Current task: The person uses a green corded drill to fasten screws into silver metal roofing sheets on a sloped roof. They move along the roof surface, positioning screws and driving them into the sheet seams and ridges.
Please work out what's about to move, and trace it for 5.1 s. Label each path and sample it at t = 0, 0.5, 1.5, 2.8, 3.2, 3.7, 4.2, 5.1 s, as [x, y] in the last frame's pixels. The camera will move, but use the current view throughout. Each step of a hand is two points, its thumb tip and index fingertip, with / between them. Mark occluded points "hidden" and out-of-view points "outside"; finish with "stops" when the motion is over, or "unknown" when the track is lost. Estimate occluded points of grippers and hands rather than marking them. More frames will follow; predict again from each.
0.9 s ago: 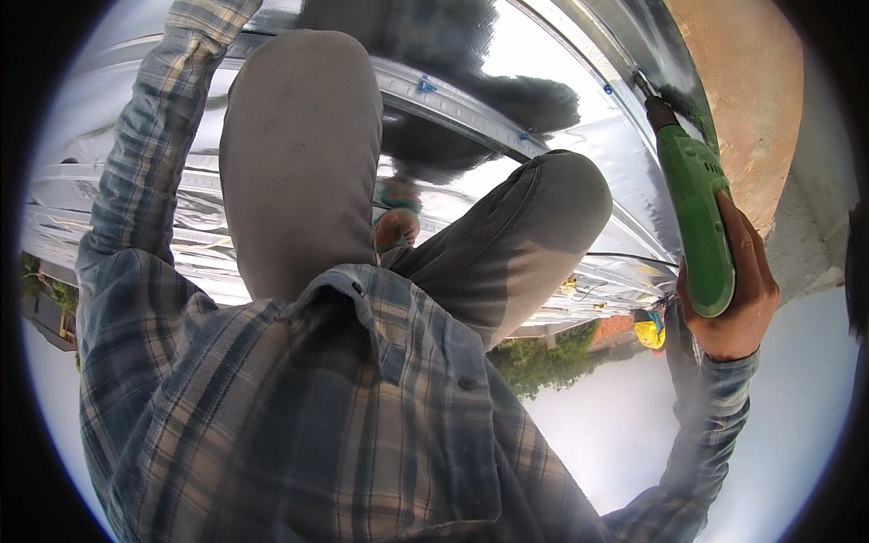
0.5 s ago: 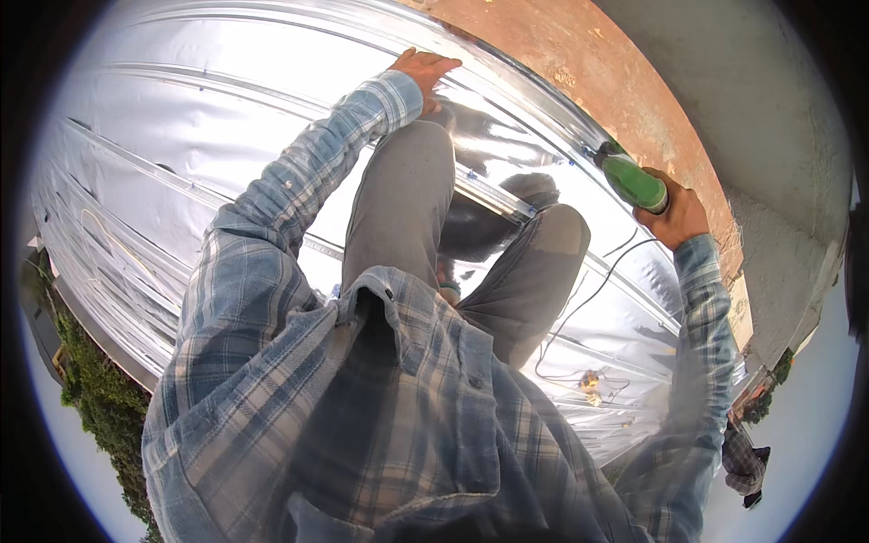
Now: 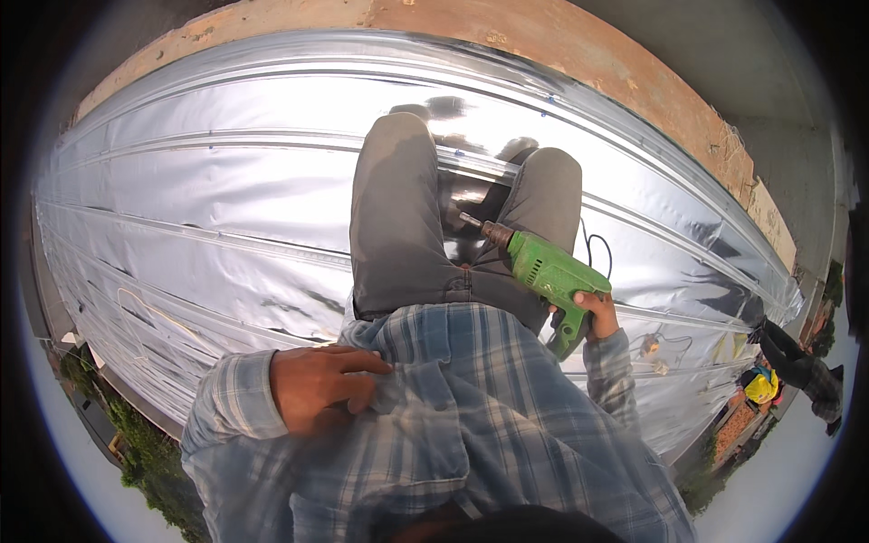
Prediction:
green corded drill: [550, 273] [540, 263] [539, 256] [363, 502] [240, 471] [114, 446] [81, 413] [53, 344]
left hand: [337, 420]/[355, 408] [384, 411]/[378, 408] [321, 317]/[350, 312] [298, 516]/[324, 493] [197, 485]/[212, 465] [90, 433]/[108, 428] [65, 401]/[80, 396] [42, 329]/[56, 326]
right hand: [578, 296]/[565, 273] [580, 271]/[543, 257] [581, 266]/[544, 245] [459, 65]/[440, 23] [463, 72]/[448, 30] [295, 29]/[322, 4] [289, 52]/[303, 24] [295, 48]/[304, 27]

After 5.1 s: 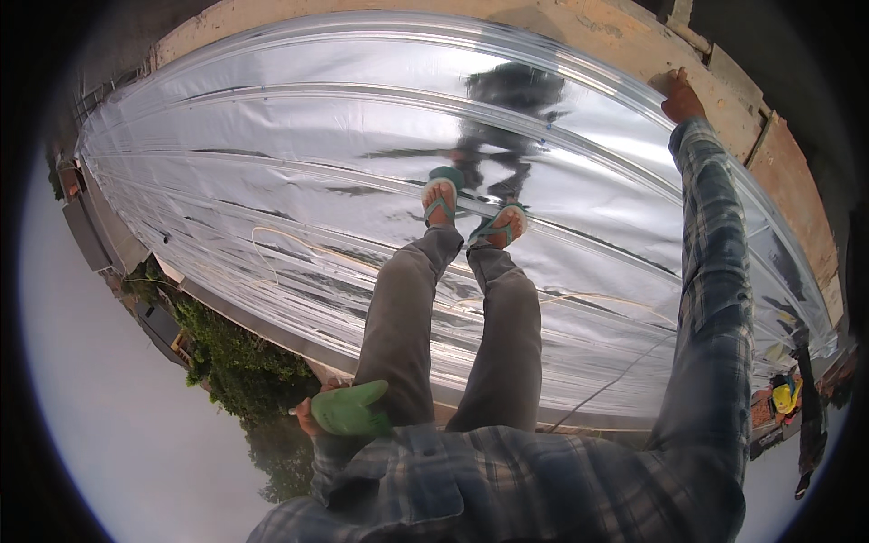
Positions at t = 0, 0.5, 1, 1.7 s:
green corded drill: [346, 410] [378, 232] [519, 222] [623, 206]
left hand: [304, 399]/[332, 382] [339, 229]/[362, 213] [465, 174]/[504, 185] [576, 54]/[585, 39]
right hand: [673, 101]/[672, 71] [676, 93]/[670, 57] [567, 284]/[530, 215] [600, 246]/[624, 217]

